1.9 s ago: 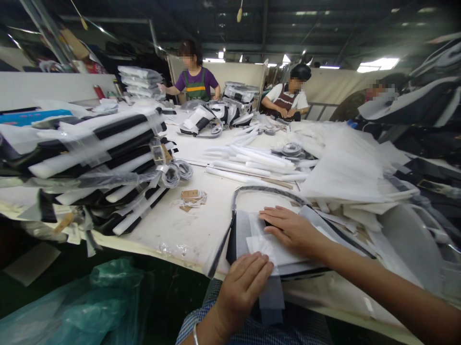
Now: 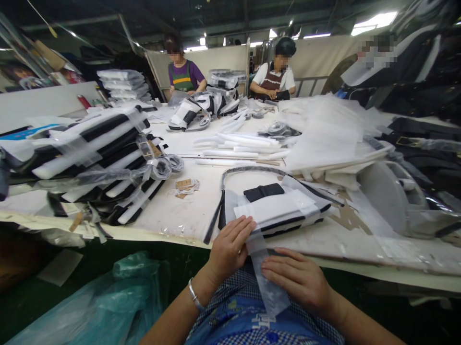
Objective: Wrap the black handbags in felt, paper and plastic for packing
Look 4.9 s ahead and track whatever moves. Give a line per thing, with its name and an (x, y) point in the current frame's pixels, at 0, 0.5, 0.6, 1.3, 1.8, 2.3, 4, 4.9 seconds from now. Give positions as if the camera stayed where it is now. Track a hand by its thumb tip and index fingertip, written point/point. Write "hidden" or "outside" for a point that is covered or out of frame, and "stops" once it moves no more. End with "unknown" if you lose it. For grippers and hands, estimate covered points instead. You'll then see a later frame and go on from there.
translucent plastic strip: (265, 268) (265, 275) (266, 276) (250, 225) (249, 220) (252, 220) stops
left hand: (246, 243)/(257, 224) (249, 237)/(257, 225) (250, 238)/(257, 226) (245, 237)/(248, 230) (244, 238)/(250, 232) (251, 244)/(253, 222) (249, 234)/(253, 221) (251, 235)/(255, 221)
right hand: (278, 281)/(264, 274) (280, 286)/(265, 279) (281, 288)/(265, 280) (252, 214)/(247, 219) (249, 212)/(251, 209) (250, 208)/(247, 202) outside outside/(457, 247)

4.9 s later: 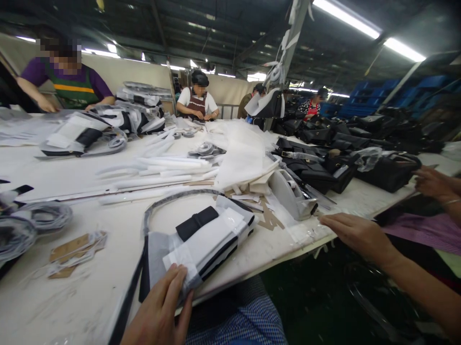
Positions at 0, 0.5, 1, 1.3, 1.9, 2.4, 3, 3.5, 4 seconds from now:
translucent plastic strip: (185, 265) (182, 270) (180, 270) (180, 270) (176, 272) (173, 268) (178, 270) (180, 264) (177, 268)
left hand: (185, 291)/(187, 270) (180, 297)/(185, 270) (179, 298)/(184, 271) (176, 296)/(183, 273) (173, 297)/(181, 279) (172, 297)/(180, 279) (174, 297)/(182, 280) (173, 294)/(180, 280) (175, 297)/(184, 282)

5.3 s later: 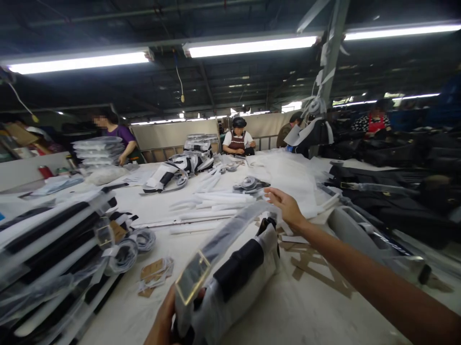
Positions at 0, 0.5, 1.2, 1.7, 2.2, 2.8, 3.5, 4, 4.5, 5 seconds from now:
black handbag in white wrapping: hidden hidden (231, 301) (242, 310) (244, 312) (242, 306) (250, 304) (253, 314) (248, 317) (245, 321)
coiled strap in plastic: (250, 183) (255, 195) (279, 245) (221, 255) (214, 257) (219, 234) (235, 231) (246, 229) (260, 227) (252, 229)
brown and white paper strip: hidden hidden hidden hidden hidden (312, 275) (292, 268) (270, 259) (287, 282) (284, 273)

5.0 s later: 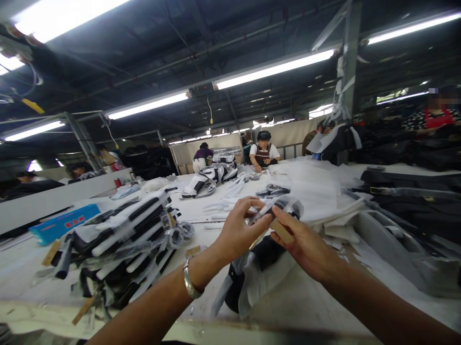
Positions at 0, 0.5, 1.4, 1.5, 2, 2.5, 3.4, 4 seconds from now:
coiled strap in plastic: (265, 213) (264, 218) (275, 214) (275, 214) (275, 214) (272, 213) (258, 223) (258, 224)
brown and white paper strip: (281, 230) (272, 223) (271, 218) (269, 217) (269, 220) (266, 218) stops
left hand: (270, 216)/(264, 205) (273, 214)/(245, 191) (271, 224)/(271, 213) (270, 223)/(271, 214) (265, 225)/(269, 209) (264, 232)/(265, 208) (270, 225)/(257, 212) (268, 224)/(256, 213)
right hand: (275, 209)/(271, 214) (274, 210)/(269, 217) (277, 217)/(275, 229) (276, 217)/(276, 230) (273, 218)/(275, 230) (272, 222)/(270, 223) unknown

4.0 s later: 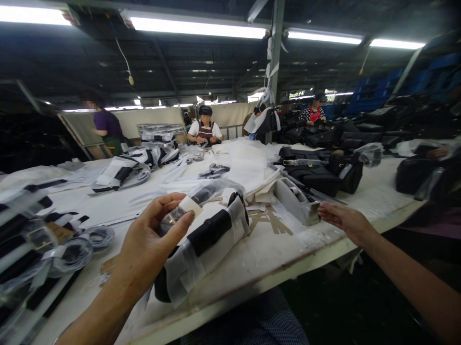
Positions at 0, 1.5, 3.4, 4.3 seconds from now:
black handbag in white wrapping: (204, 249) (205, 252) (214, 236) (214, 236)
translucent plastic strip: (182, 269) (181, 279) (178, 274) (178, 274)
brown hang tag with string: (85, 278) (85, 278) (102, 270) (131, 240)
left hand: (195, 211)/(183, 198) (195, 224)/(189, 207) (71, 236)/(72, 242) (69, 143)/(82, 121)
right hand: (321, 204)/(321, 207) (197, 217)/(208, 231) unknown

